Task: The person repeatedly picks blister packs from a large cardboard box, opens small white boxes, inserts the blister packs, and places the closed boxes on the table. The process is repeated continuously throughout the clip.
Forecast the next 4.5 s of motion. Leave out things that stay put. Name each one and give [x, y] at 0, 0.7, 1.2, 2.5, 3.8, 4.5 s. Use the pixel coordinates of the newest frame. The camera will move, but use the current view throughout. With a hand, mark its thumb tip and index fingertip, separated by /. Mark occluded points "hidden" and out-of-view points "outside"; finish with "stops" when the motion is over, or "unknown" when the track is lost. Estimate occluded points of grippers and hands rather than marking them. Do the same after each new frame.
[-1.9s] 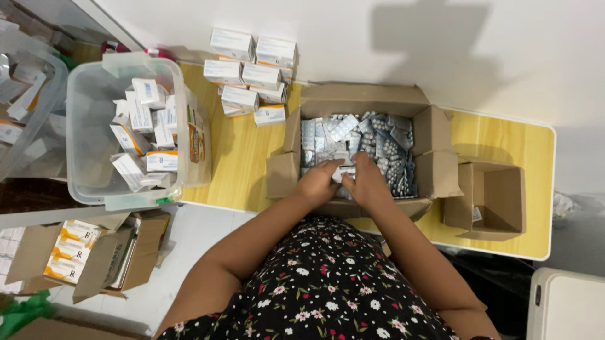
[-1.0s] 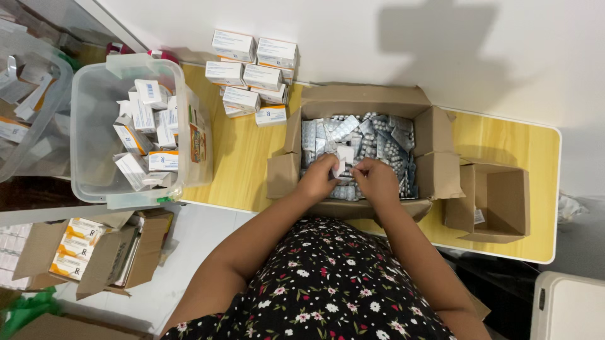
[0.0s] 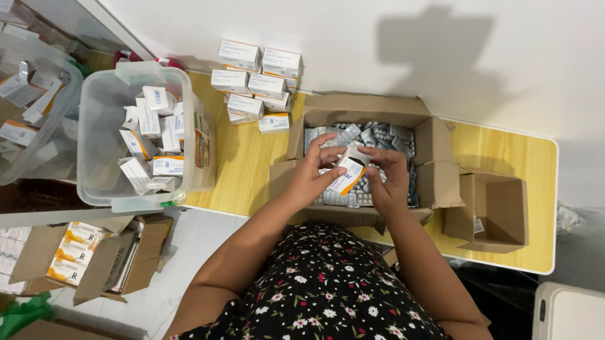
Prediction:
small white and orange medicine box: [348, 173] [339, 166] [272, 110] [269, 120] stops
left hand: [344, 171]/[335, 135] [339, 168]/[328, 134] [270, 129]/[275, 114] [323, 158]/[312, 135] [341, 169]/[341, 161] [336, 162]/[325, 150]
right hand: [368, 168]/[377, 158] [360, 160]/[358, 153] [341, 170]/[345, 150] [338, 161]/[336, 151] [348, 164]/[342, 159] [337, 175]/[333, 153]

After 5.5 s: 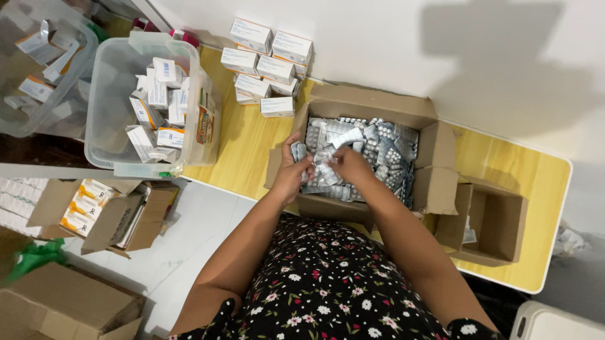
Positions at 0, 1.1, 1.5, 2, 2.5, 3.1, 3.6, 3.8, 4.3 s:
left hand: [312, 159]/[301, 137] [317, 158]/[312, 145] [312, 163]/[306, 147] [317, 157]/[314, 145] [316, 166]/[313, 149] [313, 161]/[307, 139] [312, 159]/[304, 144] [312, 157]/[295, 136] [311, 160]/[307, 142]
right hand: [326, 162]/[333, 157] [340, 155]/[343, 146] [319, 169]/[316, 151] [330, 154]/[331, 150] [347, 151]/[347, 138] [324, 150]/[333, 147] [349, 146]/[347, 146] [340, 151]/[342, 144] [347, 155]/[352, 148]

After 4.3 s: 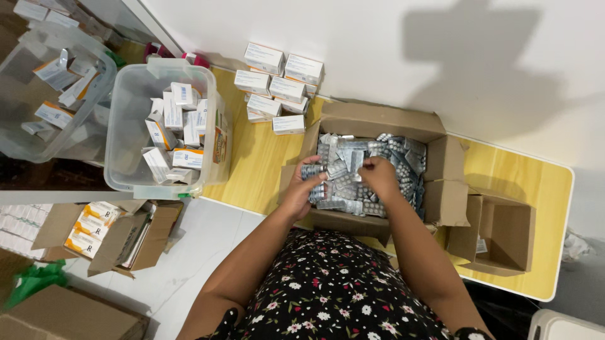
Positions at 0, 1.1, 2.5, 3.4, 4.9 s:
small white and orange medicine box: [181, 176] [181, 176] [181, 176] [181, 176] [354, 177]
bunch of silver blister packs: [313, 178] [357, 192] [328, 180] [336, 184] [372, 208]
left hand: [323, 176]/[319, 158] [367, 195]/[366, 176] [338, 195]/[317, 146] [335, 209]/[314, 156] [357, 164]/[345, 170]
right hand: [357, 170]/[361, 163] [472, 212]/[475, 207] [330, 189]/[331, 166] [339, 174]/[339, 165] [362, 209]/[360, 188]

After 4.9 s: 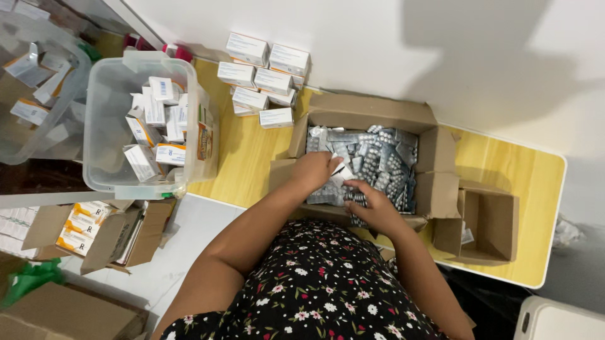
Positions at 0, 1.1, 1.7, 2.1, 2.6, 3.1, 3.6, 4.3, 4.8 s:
small white and orange medicine box: [338, 173] [345, 168] [340, 158] [339, 163] [344, 177] [348, 217] [349, 225] [343, 227] [344, 228]
bunch of silver blister packs: [357, 204] [355, 196] [349, 199] [349, 197] [373, 161] [367, 182] [365, 195] [354, 191] [352, 190]
left hand: [341, 159]/[330, 166] [340, 172]/[350, 155] [326, 161]/[340, 152] [340, 173]/[343, 156] [344, 196]/[349, 164] [339, 214]/[358, 195] [342, 223]/[362, 200] [337, 215]/[347, 178] [346, 232]/[356, 209]
right hand: [347, 205]/[345, 184] [344, 187]/[344, 156] [337, 192]/[348, 158] [340, 188]/[346, 151] [375, 151]/[379, 140] [369, 175]/[374, 164] [356, 193]/[361, 180] [346, 183]/[349, 173] [344, 185]/[346, 175]

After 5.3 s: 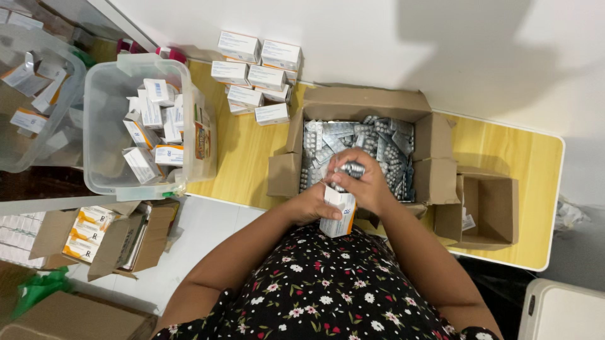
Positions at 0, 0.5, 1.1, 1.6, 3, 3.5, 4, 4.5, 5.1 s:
small white and orange medicine box: [337, 212] [331, 190] [338, 167] [335, 169] [278, 118] [267, 106] stops
bunch of silver blister packs: hidden hidden hidden hidden hidden hidden [323, 170] [313, 156] [323, 160]
left hand: [341, 219]/[352, 193] [342, 216]/[350, 172] [342, 178]/[340, 150] [331, 164]/[336, 149] [282, 132]/[284, 117] [304, 138]/[309, 124] [316, 165]/[308, 144] [317, 159]/[314, 146] [319, 156]/[315, 140]
right hand: [335, 177]/[338, 167] [341, 197]/[324, 169] [370, 154]/[358, 144] [365, 151]/[367, 131] [326, 175]/[325, 152] [330, 173]/[335, 165] [331, 163]/[329, 156] [337, 169]/[333, 147] [338, 164]/[338, 158]

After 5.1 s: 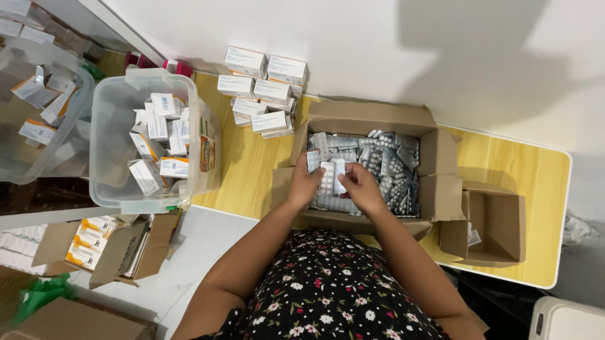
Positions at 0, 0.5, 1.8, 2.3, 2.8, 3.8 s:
left hand: [322, 170]/[318, 153] [326, 165]/[333, 157] [329, 169]/[322, 152] [328, 183]/[324, 155] [327, 169]/[324, 156] [330, 176]/[321, 155]
right hand: [341, 177]/[341, 172] [330, 180]/[336, 162] [332, 163]/[342, 149] [345, 173]/[350, 159] [328, 171]/[334, 173] [344, 161]/[355, 147]

